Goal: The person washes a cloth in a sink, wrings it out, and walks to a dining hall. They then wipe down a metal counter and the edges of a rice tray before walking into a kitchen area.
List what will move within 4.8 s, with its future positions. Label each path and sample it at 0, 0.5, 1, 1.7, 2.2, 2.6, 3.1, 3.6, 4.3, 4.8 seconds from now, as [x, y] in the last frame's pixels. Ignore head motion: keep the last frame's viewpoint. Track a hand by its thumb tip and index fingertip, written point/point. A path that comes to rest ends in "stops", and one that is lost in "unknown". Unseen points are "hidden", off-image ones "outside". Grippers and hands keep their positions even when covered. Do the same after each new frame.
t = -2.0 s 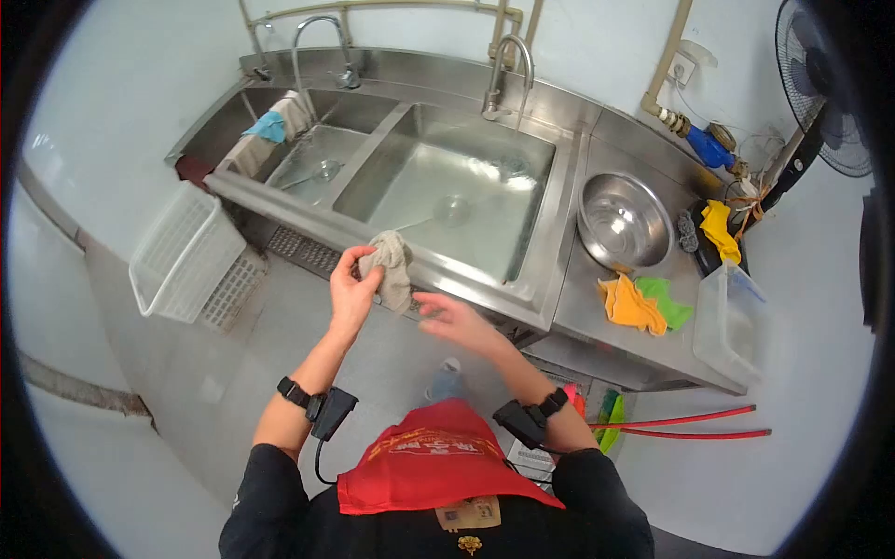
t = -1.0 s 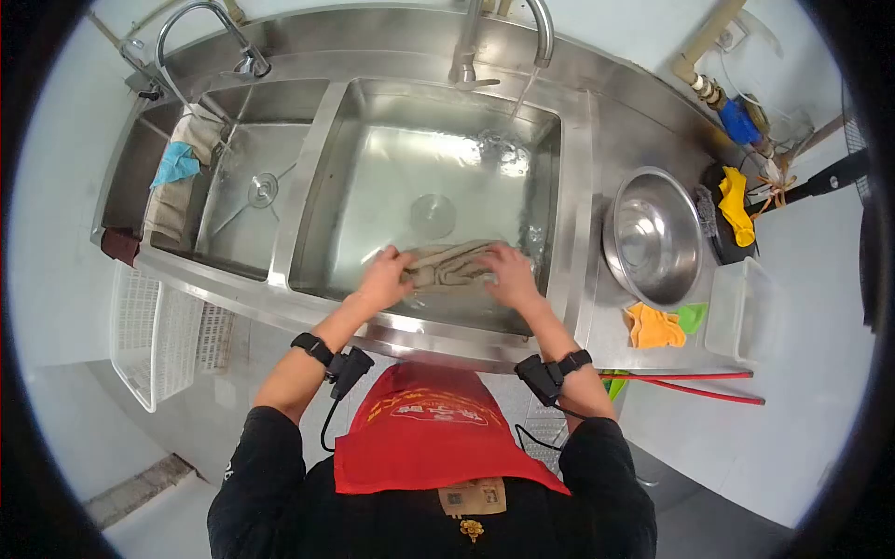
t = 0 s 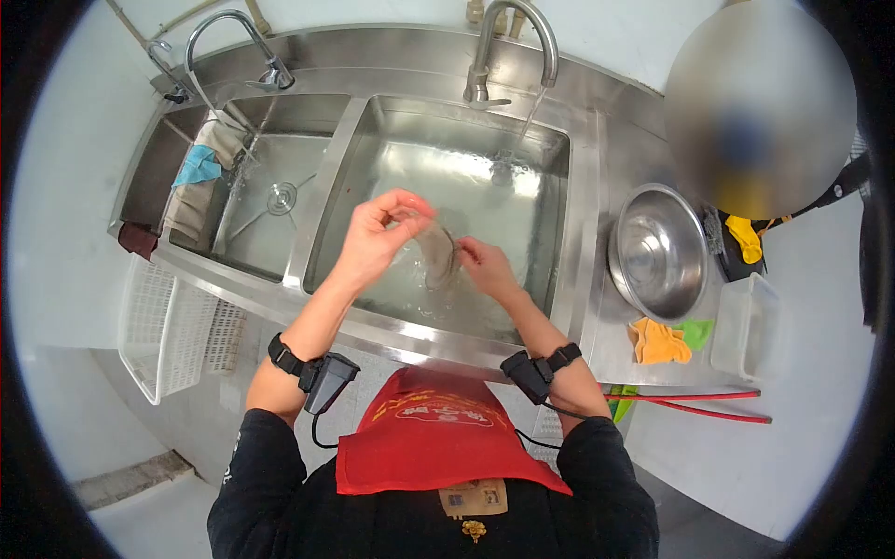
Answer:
beige cleaning cloth: [436, 252] [465, 231] [463, 260] [458, 249] [464, 216] [468, 239] [468, 264] [483, 248] [382, 257] [382, 263]
left hand: [424, 220]/[425, 211] [410, 237]/[416, 223] [409, 302]/[417, 300] [394, 273]/[396, 271] [445, 215]/[451, 206] [398, 250]/[398, 223] [454, 303]/[451, 256] [455, 265]/[454, 245] [383, 269]/[375, 263] [384, 275]/[377, 265]
right hand: [460, 258]/[458, 247] [520, 229]/[517, 222] [510, 311]/[508, 311] [515, 294]/[516, 290] [487, 223]/[481, 212] [497, 248]/[494, 237] [474, 262]/[473, 263] [528, 251]/[523, 242] [485, 103]/[502, 107] [489, 78]/[508, 80]

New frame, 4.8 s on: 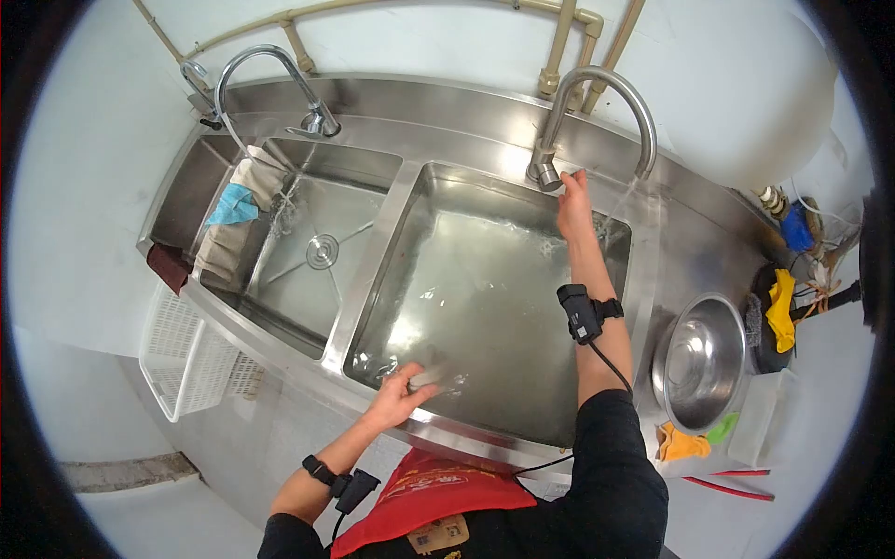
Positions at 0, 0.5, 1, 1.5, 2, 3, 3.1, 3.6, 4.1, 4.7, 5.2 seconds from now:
beige cleaning cloth: [432, 376] [435, 365] [453, 375] [488, 396] [545, 373] [551, 408] [547, 415] [532, 390] [540, 415] [539, 420] [538, 392]
left hand: [433, 390]/[426, 376] [432, 383]/[431, 368] [430, 361]/[434, 354] [492, 387]/[505, 388] [561, 402]/[558, 405] [541, 399]/[561, 399] [547, 407]/[563, 411] [541, 403]/[535, 392] [552, 405]/[552, 413] [542, 402]/[557, 417] [540, 412]/[528, 378]
right hand: [563, 174]/[579, 170] [512, 207]/[531, 178] [467, 380]/[459, 357] [555, 398]/[546, 374] [539, 362]/[539, 337] [595, 390]/[581, 352] [572, 379]/[566, 352] [535, 355]/[533, 355] [563, 386]/[556, 348] [551, 396]/[550, 376] [541, 376]/[540, 367]

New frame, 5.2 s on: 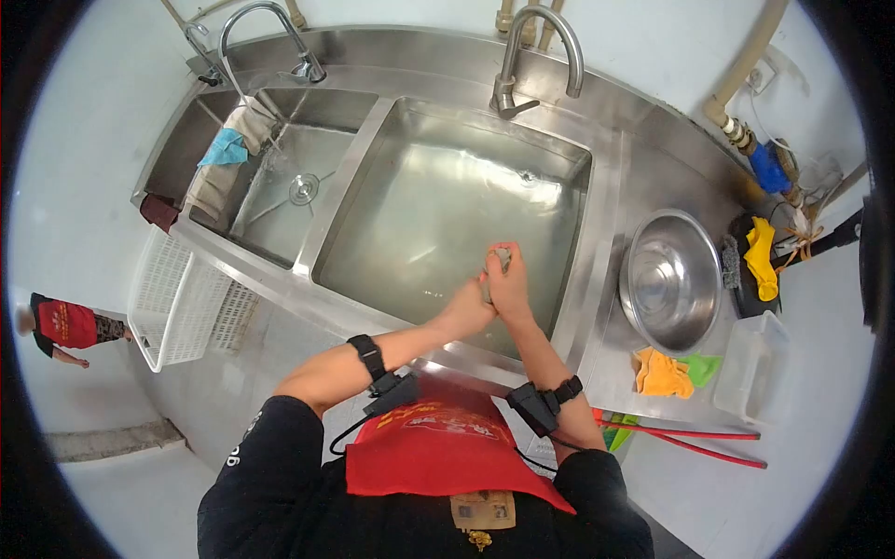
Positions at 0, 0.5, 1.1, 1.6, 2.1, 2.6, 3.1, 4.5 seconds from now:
beige cleaning cloth: [491, 279] [486, 289] [488, 302] [507, 298] [515, 305] [541, 339] [536, 458] outside
left hand: [496, 304]/[483, 272] [490, 272]/[501, 280] [484, 272]/[506, 285] [513, 314]/[501, 283] [517, 321]/[511, 288] [535, 365]/[520, 328] [537, 458]/[552, 443] outside
right hand: [490, 256]/[490, 249] [506, 259]/[516, 219] [529, 264]/[501, 280] [523, 252]/[517, 280] [530, 264]/[520, 287] [561, 337]/[553, 309] [552, 504]/[562, 479] outside

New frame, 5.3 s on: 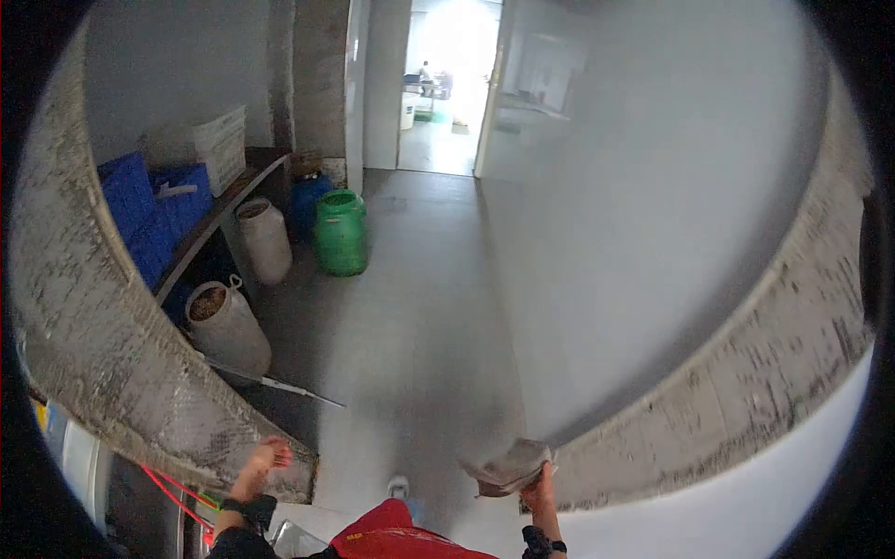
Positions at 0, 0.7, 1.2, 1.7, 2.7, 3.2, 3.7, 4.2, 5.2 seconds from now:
beige cleaning cloth: [508, 468] [502, 301] [475, 226] [477, 188] [468, 144] [465, 126] [468, 123] [470, 114] [498, 105]
left hand: [283, 443]/[285, 444] [426, 245]/[431, 241] [398, 186]/[400, 190] [417, 149]/[419, 151] [426, 116]/[426, 118] [428, 108]/[428, 109] [438, 104]/[438, 105] [446, 98]/[446, 99] [483, 95]/[483, 96]
right hand: [548, 463]/[532, 460] [519, 285]/[509, 290] [490, 213]/[484, 216] [482, 181]/[479, 187] [472, 140]/[470, 145] [468, 125]/[468, 127] [472, 120]/[472, 123] [474, 112]/[474, 114] [499, 105]/[499, 106]

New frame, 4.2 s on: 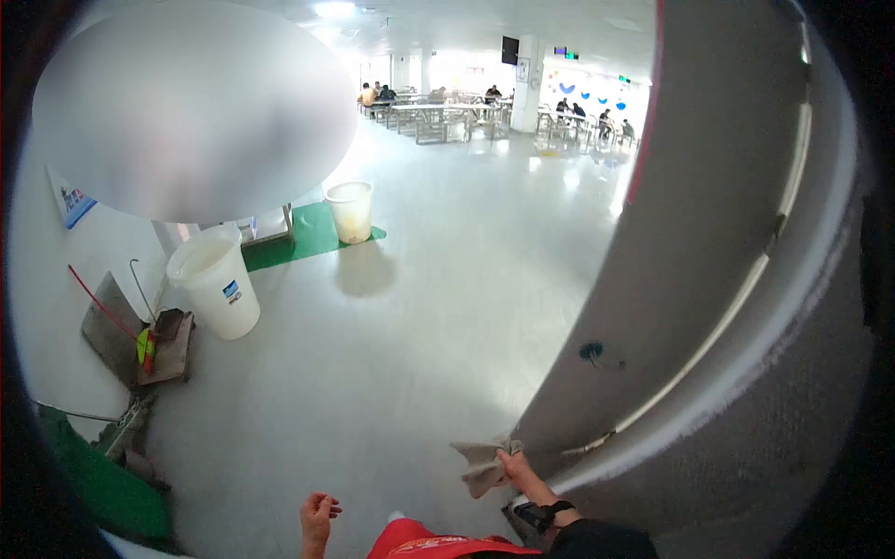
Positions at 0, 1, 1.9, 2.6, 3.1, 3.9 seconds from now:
beige cleaning cloth: [484, 465] [511, 255] [538, 193] [588, 184] [635, 184] [687, 190]
left hand: [328, 498]/[331, 500] [435, 219]/[436, 224] [527, 179]/[528, 179] [580, 173]/[580, 174] [625, 175]/[626, 177] [676, 175]/[679, 178]
right hand: [500, 451]/[499, 449] [515, 250]/[512, 255] [553, 202]/[555, 205] [600, 192]/[600, 195] [649, 193]/[650, 194] [699, 188]/[701, 190]

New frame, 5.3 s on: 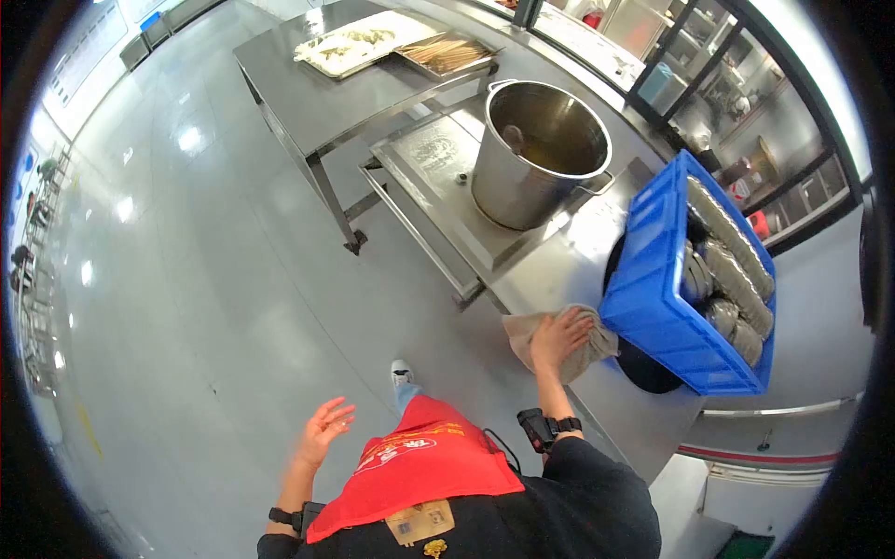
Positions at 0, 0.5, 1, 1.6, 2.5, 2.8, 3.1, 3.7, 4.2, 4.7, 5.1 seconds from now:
beige cleaning cloth: [562, 340] [434, 212] [417, 160] [467, 134] [448, 115] [416, 133] [406, 131] [502, 108] [463, 110] [392, 141] [435, 196]
left hand: [343, 417]/[341, 394] [272, 274]/[281, 263] [255, 181]/[265, 180] [287, 124]/[289, 133] [300, 109]/[299, 121] [293, 107]/[295, 118] [289, 108]/[292, 118] [294, 95]/[293, 110] [294, 99]/[294, 110] [264, 120]/[270, 127] [262, 133]/[268, 139]
right hand: [549, 311]/[578, 303] [465, 203]/[467, 197] [414, 163]/[434, 152] [450, 129]/[470, 126] [423, 121]/[432, 109] [394, 142]/[399, 128] [417, 133]/[417, 134] [491, 105]/[503, 106] [447, 101]/[454, 97] [371, 139]/[377, 131] [425, 213]/[430, 199]

